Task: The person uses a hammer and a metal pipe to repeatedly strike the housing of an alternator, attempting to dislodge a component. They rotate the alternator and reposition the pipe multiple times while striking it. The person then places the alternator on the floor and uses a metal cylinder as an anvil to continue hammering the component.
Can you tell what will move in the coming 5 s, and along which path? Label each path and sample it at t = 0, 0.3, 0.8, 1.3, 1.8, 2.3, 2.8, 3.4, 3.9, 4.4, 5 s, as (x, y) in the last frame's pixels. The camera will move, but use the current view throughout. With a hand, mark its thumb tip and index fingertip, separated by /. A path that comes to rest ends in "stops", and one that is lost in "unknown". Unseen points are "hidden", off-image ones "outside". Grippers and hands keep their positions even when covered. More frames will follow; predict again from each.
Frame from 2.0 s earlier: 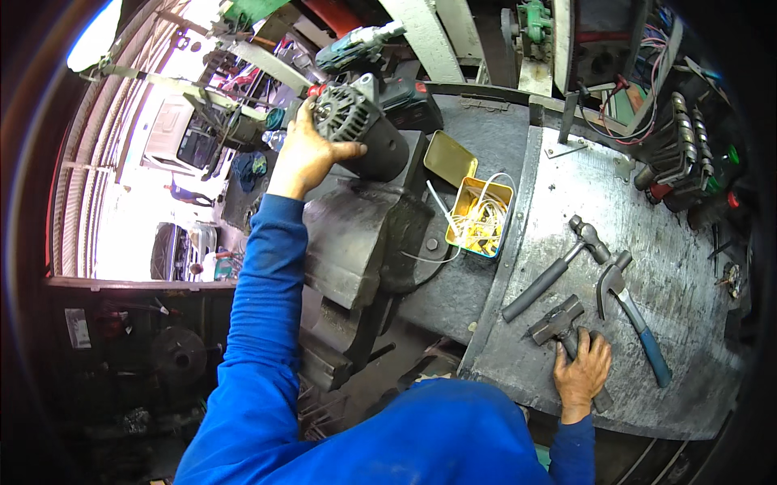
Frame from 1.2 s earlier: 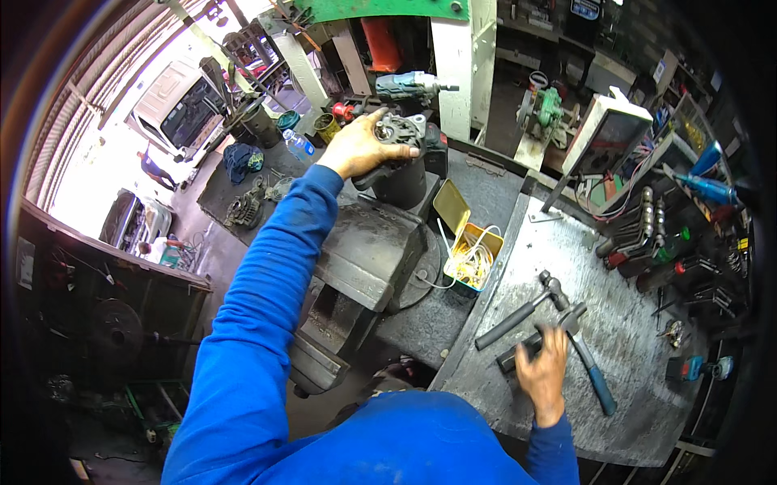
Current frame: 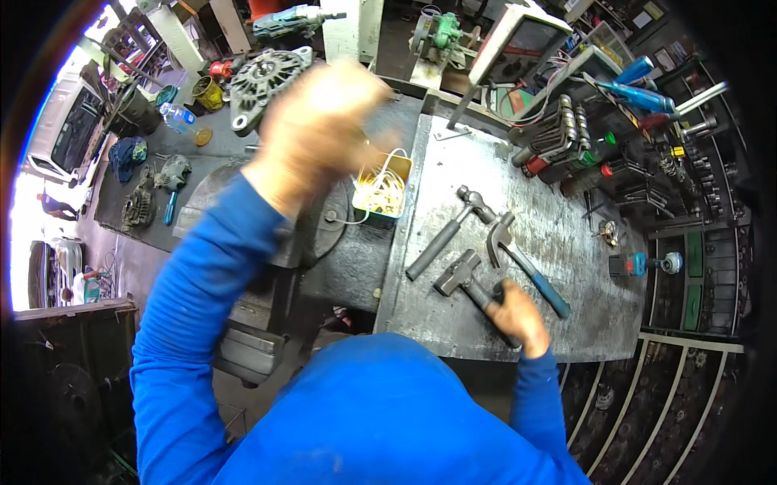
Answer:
ball-peen hammer with gray handle: (450, 229) (466, 203) (427, 147) (231, 45) (245, 42) (242, 37) (241, 38) (242, 34) (238, 35) stops
short black sledgehammer: (469, 284) (461, 276) (464, 292) (481, 184) hidden outside outside hidden hidden outside outside
left hand: (382, 140)/(372, 96) (461, 228)/(446, 214) (428, 164)/(401, 160) (233, 59)/(224, 55) (236, 65)/(228, 66) (237, 58)/(231, 58) (240, 59)/(231, 60) (245, 50)/(237, 50) (240, 55)/(232, 56) stops
right hand: (486, 293)/(499, 277) (475, 302)/(485, 287) (463, 313)/(465, 313) (468, 219)/(480, 205) outside outside outside outside outside unknown

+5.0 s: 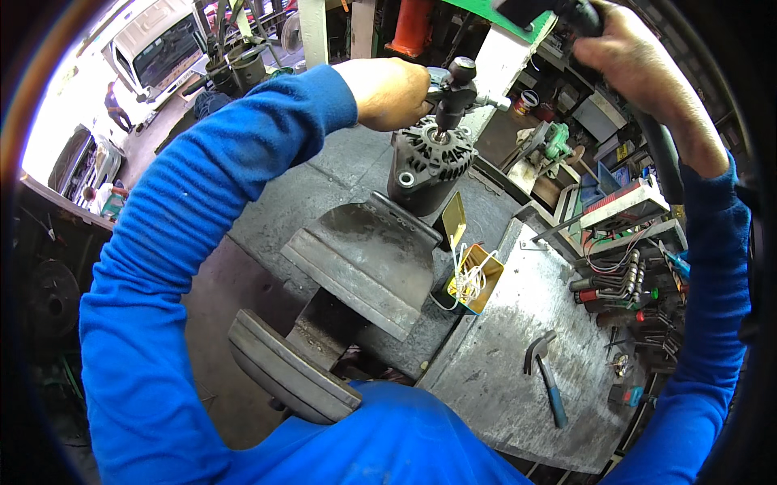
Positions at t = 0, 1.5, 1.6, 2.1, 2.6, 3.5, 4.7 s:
silver alternator housing: (436, 149) (436, 149) (436, 149) (441, 152) (427, 459) (324, 449) (295, 389)
short dark steel sleeve: (420, 194) (420, 194) (420, 194) (421, 194) (362, 440) hidden hidden
ball-peen hammer with gray handle: (438, 93) (501, 373) (501, 373) (501, 373) (501, 373) hidden hidden
short black sledgehammer: (552, 10) (503, 399) (503, 399) hidden hidden hidden hidden
left hand: (416, 105)/(402, 100) (518, 247)/(504, 215) (402, 113)/(396, 123) (408, 111)/(443, 130) outside (308, 451)/(312, 441) outside
right hand: (577, 53)/(566, 20) (501, 336)/(511, 321) (497, 280)/(495, 263) (487, 159)/(459, 134) (565, 459)/(573, 318) (332, 430)/(326, 433) (399, 481)/(400, 474)

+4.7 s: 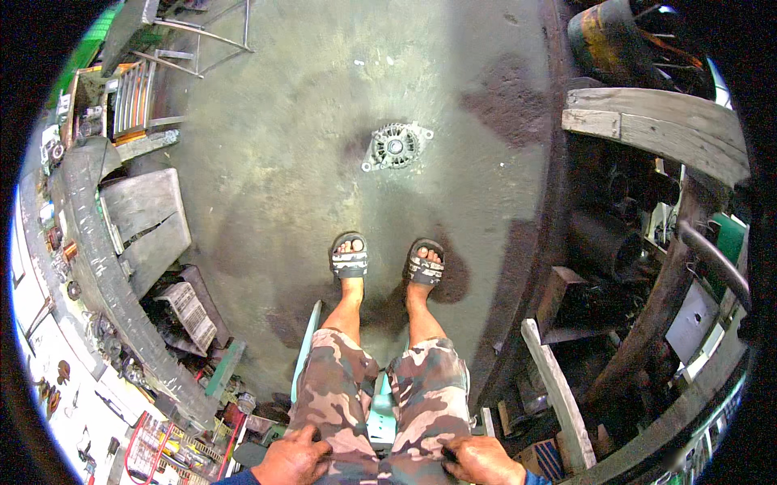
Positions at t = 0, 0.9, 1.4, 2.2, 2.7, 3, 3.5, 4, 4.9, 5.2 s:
left hand: (327, 468)/(325, 448) (365, 188)/(350, 144) (370, 193)/(346, 172) (378, 179)/(355, 154) (377, 197)/(367, 173) (400, 231)/(397, 201) (409, 237)/(435, 212) (439, 227)/(451, 201) (449, 234)/(454, 205) (443, 231)/(453, 203)
right hand: (443, 466)/(446, 451) (422, 286)/(435, 264) (479, 267)/(477, 259) (485, 284)/(487, 277) (428, 342)/(440, 318) (434, 287)/(444, 265) (418, 277)/(423, 252) (428, 263)/(435, 241) (578, 221)/(596, 228) (585, 258)/(595, 256)

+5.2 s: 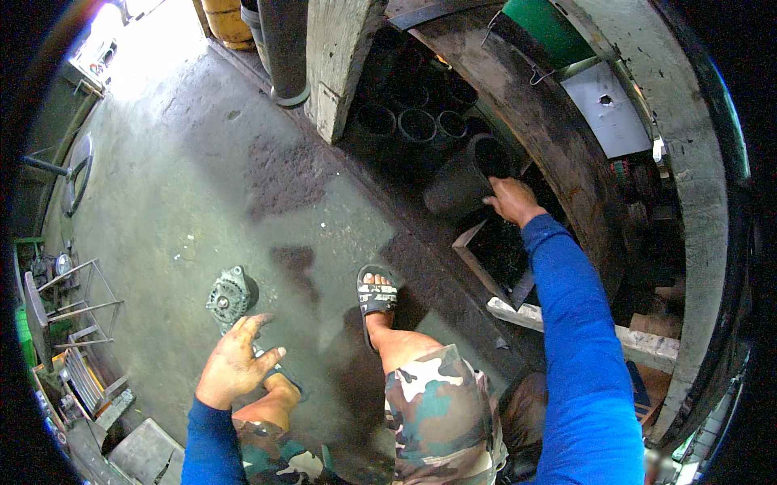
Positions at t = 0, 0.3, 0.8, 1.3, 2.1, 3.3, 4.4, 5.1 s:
short dark steel sleeve: (249, 292) (249, 292) (249, 292) (249, 292) (249, 292) (251, 289) (250, 292) (260, 315)
large thick-walled dark pipe: (467, 177) (471, 190) (469, 191) (473, 196) stops
thin-walled pipe with shiny rim: (414, 129) (414, 129) (414, 129) (415, 126) (309, 259) (303, 292) stops
left hand: (280, 354)/(269, 319) (286, 356)/(275, 319) (283, 361)/(271, 322) (291, 368)/(277, 328) (292, 368)/(276, 334) (253, 306)/(204, 281) (248, 317)/(206, 285) (252, 326)/(200, 296)
right hand: (485, 199)/(493, 185) (474, 215)/(483, 204) (460, 196)/(476, 185) (401, 141)/(406, 130) (313, 281)/(316, 278) (298, 392)/(295, 360) (424, 163)/(428, 153) (342, 347)/(338, 309)

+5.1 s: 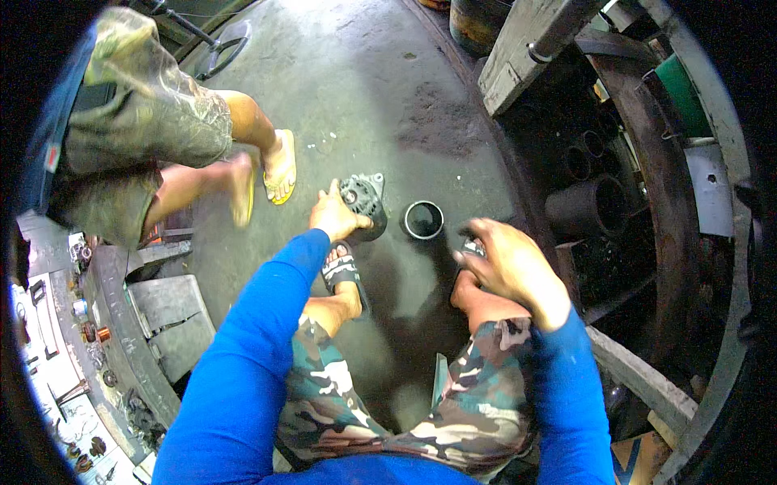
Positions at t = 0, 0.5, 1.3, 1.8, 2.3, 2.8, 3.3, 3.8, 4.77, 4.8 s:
silver alternator housing: (361, 196) (357, 189) (369, 164) (376, 172) (363, 180) (359, 207) (361, 216) (367, 229) (369, 236) (370, 235)
short dark steel sleeve: (373, 223) (371, 217) (383, 192) (386, 204) (381, 209) (390, 217) (389, 231) (392, 248) (390, 257) (391, 255)
thin-walled pipe with shiny rim: (422, 221) (423, 223) (472, 187) (469, 167) (446, 193) (432, 210) stops
left hand: (367, 224)/(330, 179) (367, 214)/(326, 178) (382, 185)/(339, 154) (387, 192)/(348, 161) (373, 187)/(346, 176) (368, 189)/(368, 200) (372, 199)/(371, 210) (356, 239)/(343, 243) (381, 300)/(374, 263) (383, 295)/(375, 259)
right hand: (462, 259)/(470, 230) (425, 242)/(426, 241) (449, 198)/(456, 201) (452, 175)/(459, 176) (441, 200)/(449, 201) (391, 216)/(392, 220) (392, 232)/(394, 231) (409, 272)/(419, 273) unknown

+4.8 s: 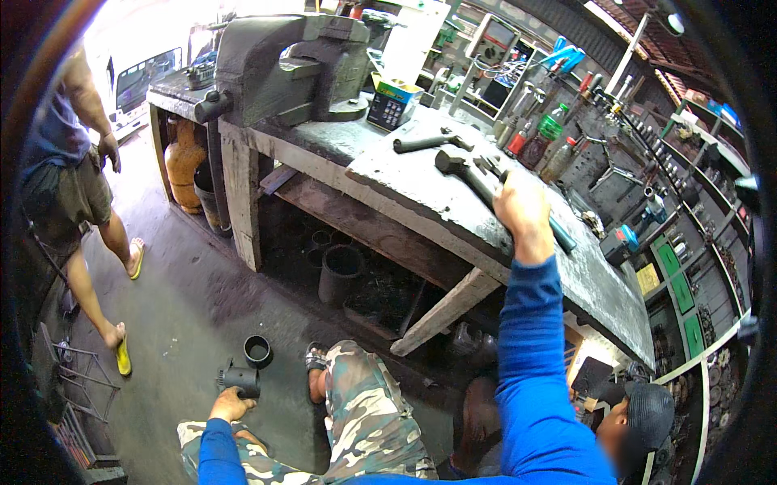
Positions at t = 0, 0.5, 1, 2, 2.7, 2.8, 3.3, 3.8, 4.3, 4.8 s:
silver alternator housing: (227, 378) (223, 383) (220, 385) (235, 384) (254, 411) (255, 412) (243, 401) (241, 398) (231, 396) (249, 344)
short dark steel sleeve: (245, 382) (236, 383) (227, 384) (245, 385) (261, 417) (264, 417) (266, 408) stops
claw hammer with blue handle: (540, 212) hidden hidden (260, 352) (278, 416) (287, 414) (291, 403) (297, 397) (281, 391) (281, 391)
thin-walled pipe with shiny rim: (257, 350) (257, 350) (257, 350) (257, 350) (257, 350) (257, 350) (257, 350) (257, 350) (261, 351) (284, 353)
left hand: (254, 404)/(238, 389) (258, 398)/(247, 395) (254, 402)/(239, 401) (253, 377)/(245, 393) (278, 416)/(262, 426) (279, 418)/(262, 429) (286, 416)/(264, 425) (242, 393)/(238, 409) (228, 389)/(225, 397) (260, 360)/(228, 335)
right hand: (501, 182)/(510, 178) (539, 187)/(542, 187) (454, 128)/(448, 135) (272, 357)/(275, 364) (284, 409)/(279, 415) (294, 407)/(287, 413) (294, 397)/(292, 406) (300, 404)/(307, 404) (267, 358)/(283, 343) (299, 333)/(293, 341)

